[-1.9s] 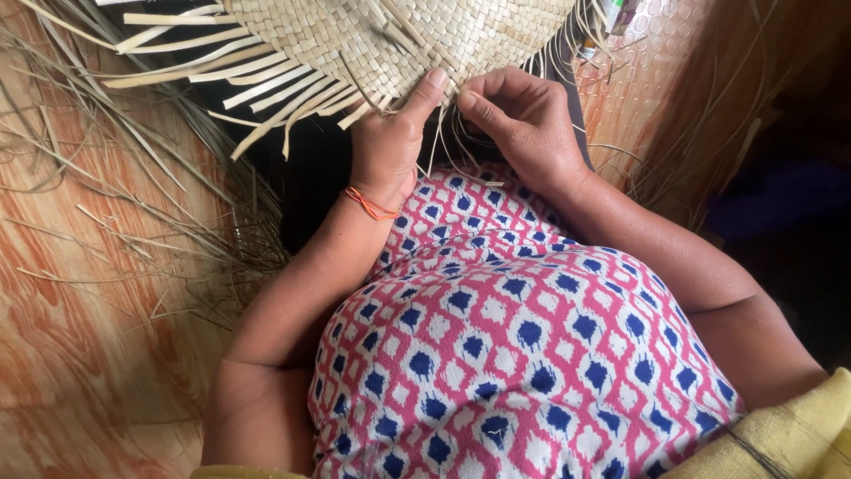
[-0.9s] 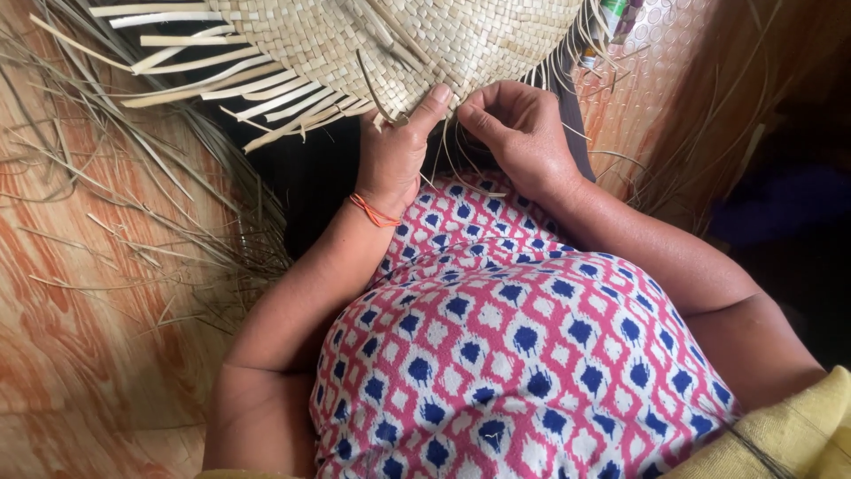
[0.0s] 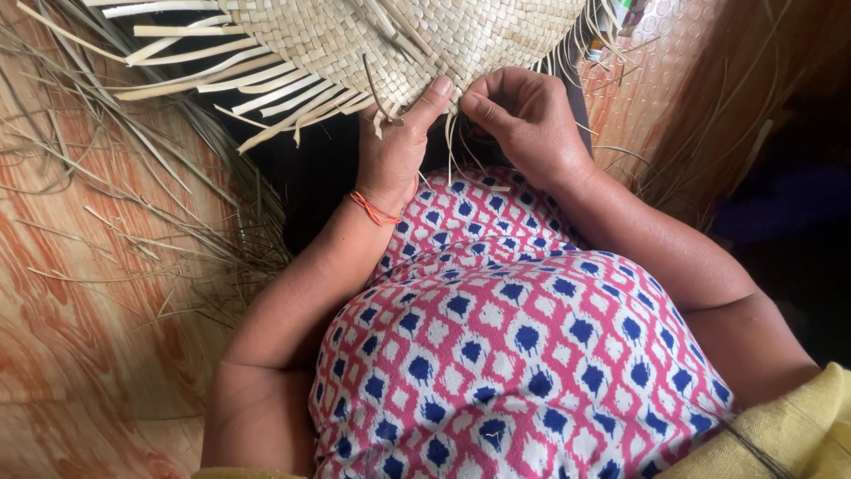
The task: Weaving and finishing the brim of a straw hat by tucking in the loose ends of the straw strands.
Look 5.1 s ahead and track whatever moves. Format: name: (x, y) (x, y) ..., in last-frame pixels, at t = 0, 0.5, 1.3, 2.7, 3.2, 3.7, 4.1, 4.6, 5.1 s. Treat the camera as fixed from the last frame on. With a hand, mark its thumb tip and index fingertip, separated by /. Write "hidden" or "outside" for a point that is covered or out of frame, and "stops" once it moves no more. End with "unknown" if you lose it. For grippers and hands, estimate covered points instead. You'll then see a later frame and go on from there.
woven straw hat with fringed brim: (396, 33) (396, 30) (401, 30) (390, 49) (377, 45) (393, 45) (364, 53) (360, 54) (375, 55)
left hand: (440, 89)/(444, 80) (438, 86)/(444, 77) (433, 81)/(441, 87) (457, 107)/(446, 84) (463, 105)/(435, 63) (413, 85)/(379, 46) (402, 78)/(396, 66) (396, 79)/(394, 70) (391, 75)/(388, 68)
right hand: (466, 104)/(468, 107) (470, 102)/(475, 101) (468, 94)/(475, 93) (440, 80)/(453, 54) (428, 40)/(436, 41) (481, 30)/(486, 28) (430, 76)/(421, 58) (430, 78)/(425, 67) (446, 104)/(450, 99)

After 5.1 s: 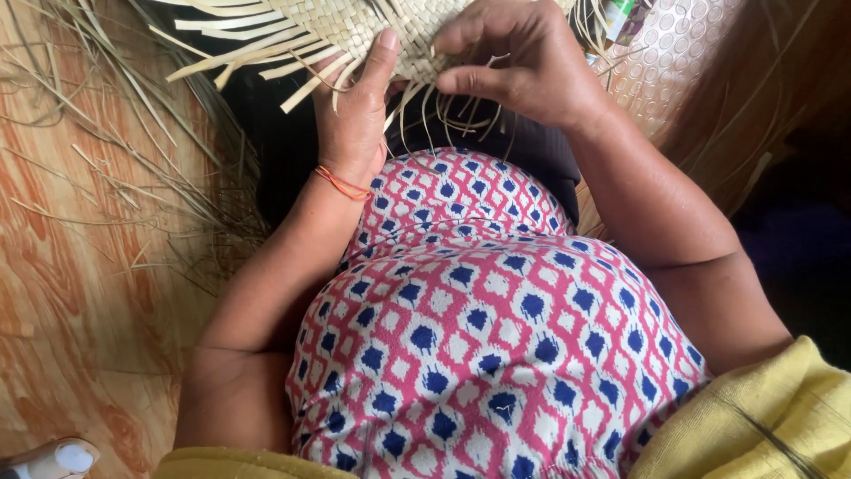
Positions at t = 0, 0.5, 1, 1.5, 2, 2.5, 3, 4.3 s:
woven straw hat with fringed brim: (372, 19) (397, 13) (406, 8) (395, 18) (387, 19) (390, 18) (420, 23) (419, 27)
left hand: (388, 41)/(385, 36) (407, 42)/(401, 32) (410, 31)/(404, 57) (411, 37)/(413, 23) (413, 34)/(418, 18) (407, 26)/(417, 17) (401, 26)/(410, 4) (392, 25)/(403, 10)
right hand: (441, 77)/(446, 71) (437, 75)/(438, 72) (440, 73)/(439, 64) (442, 68)/(438, 66) (447, 71)/(446, 69) (456, 62)/(454, 57) (475, 80)/(475, 72) (469, 91)/(469, 81)

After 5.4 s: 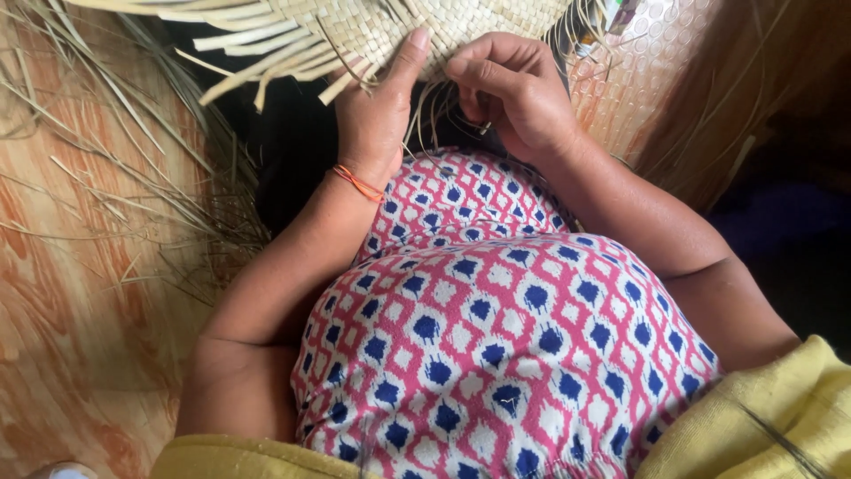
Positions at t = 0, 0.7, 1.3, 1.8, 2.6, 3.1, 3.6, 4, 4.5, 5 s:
woven straw hat with fringed brim: (388, 19) (388, 35) (397, 47) outside outside outside outside outside outside outside
left hand: (416, 44)/(407, 26) (425, 46)/(422, 34) (430, 46)/(438, 50) (426, 42)/(431, 43) (458, 64)/(441, 59) (483, 52)/(450, 39) (518, 72)/(491, 33) (516, 52)/(523, 65) (553, 115)/(562, 79) (447, 71)/(454, 62)
right hand: (457, 67)/(456, 73) (463, 72)/(454, 71) (464, 61)/(460, 75) (457, 66)/(457, 76) (461, 76)/(465, 89) (483, 64)/(484, 85) (505, 89)/(502, 101) (530, 96)/(521, 99) (545, 131)/(541, 135) (470, 99)/(465, 100)

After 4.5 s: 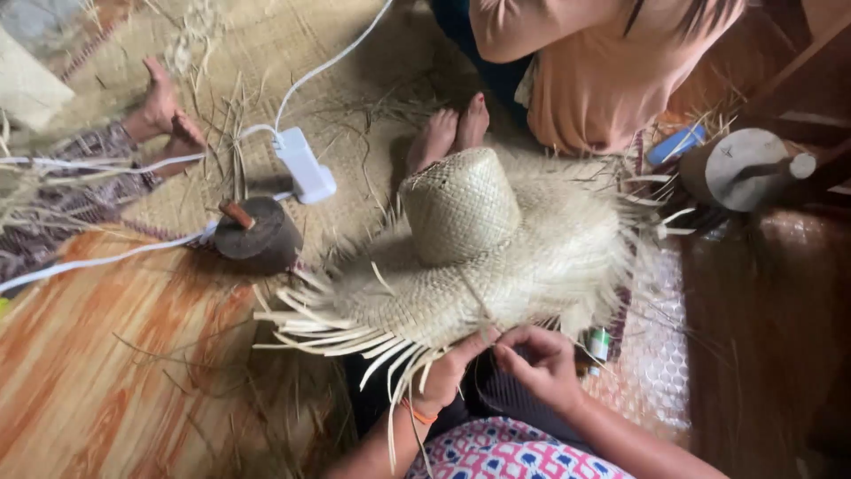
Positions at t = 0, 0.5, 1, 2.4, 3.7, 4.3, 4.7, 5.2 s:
woven straw hat with fringed brim: (465, 253) (452, 256) (452, 248) (451, 237) (461, 231) (463, 234) (465, 237) (447, 227)
left hand: (492, 333)/(493, 323) (469, 344)/(474, 342) (469, 341)/(476, 340) (475, 319)/(476, 326) (487, 307)/(476, 300) (482, 323)/(465, 310) (481, 312)/(464, 302) (456, 300)/(456, 311)
right hand: (503, 349)/(502, 351) (484, 358)/(482, 360) (489, 352)/(486, 354) (489, 337)/(485, 339) (492, 314)/(497, 325) (479, 328)/(485, 335) (477, 320)/(483, 326) (478, 307)/(476, 309)

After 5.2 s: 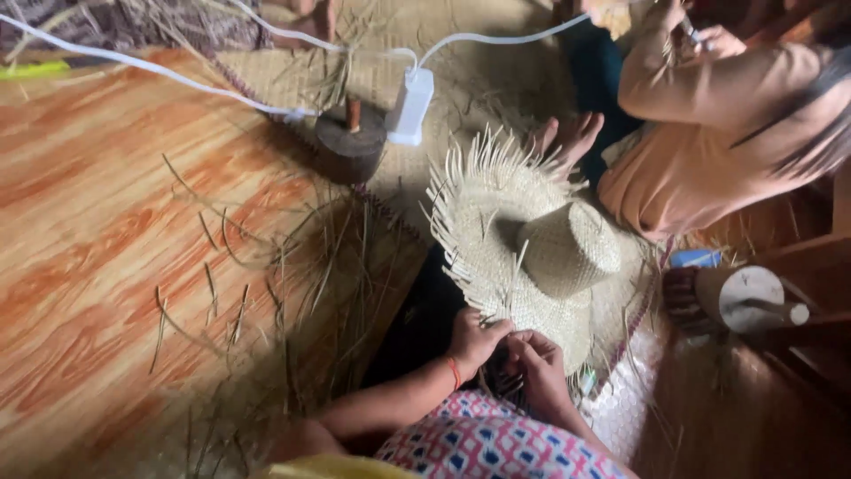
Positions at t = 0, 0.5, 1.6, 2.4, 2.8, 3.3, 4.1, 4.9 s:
woven straw hat with fringed brim: (535, 253) (507, 318) (438, 311) (444, 310) (443, 309) (440, 315) stops
left hand: (506, 322)/(499, 332) (491, 329)/(485, 329) (480, 321)/(480, 325) (484, 320)/(479, 321) (481, 319)/(477, 314) (477, 324)/(471, 334) (479, 323)/(474, 328) (478, 323)/(468, 333)
right hand: (516, 340)/(512, 340) (506, 346)/(505, 348) (491, 335)/(489, 335) (491, 333)/(491, 339) (492, 335)/(495, 342) (499, 329)/(493, 346) (494, 335)/(489, 335) (502, 335)/(492, 345)

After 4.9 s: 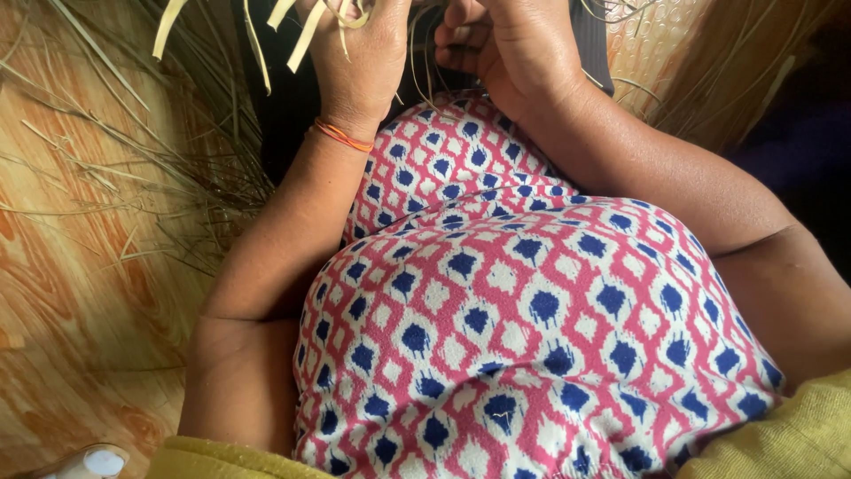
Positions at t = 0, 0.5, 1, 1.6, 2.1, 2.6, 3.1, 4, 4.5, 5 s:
woven straw hat with fringed brim: (322, 11) (334, 10) (324, 6) (324, 9) (332, 8) (330, 4) outside outside outside outside
left hand: outside/(398, 8) outside outside outside outside outside outside outside outside outside
right hand: outside/(458, 7) outside/(477, 19) outside/(455, 3) outside/(451, 8) outside/(452, 8) outside/(450, 1) outside/(451, 12) (444, 1)/(438, 2) outside/(441, 3) outside

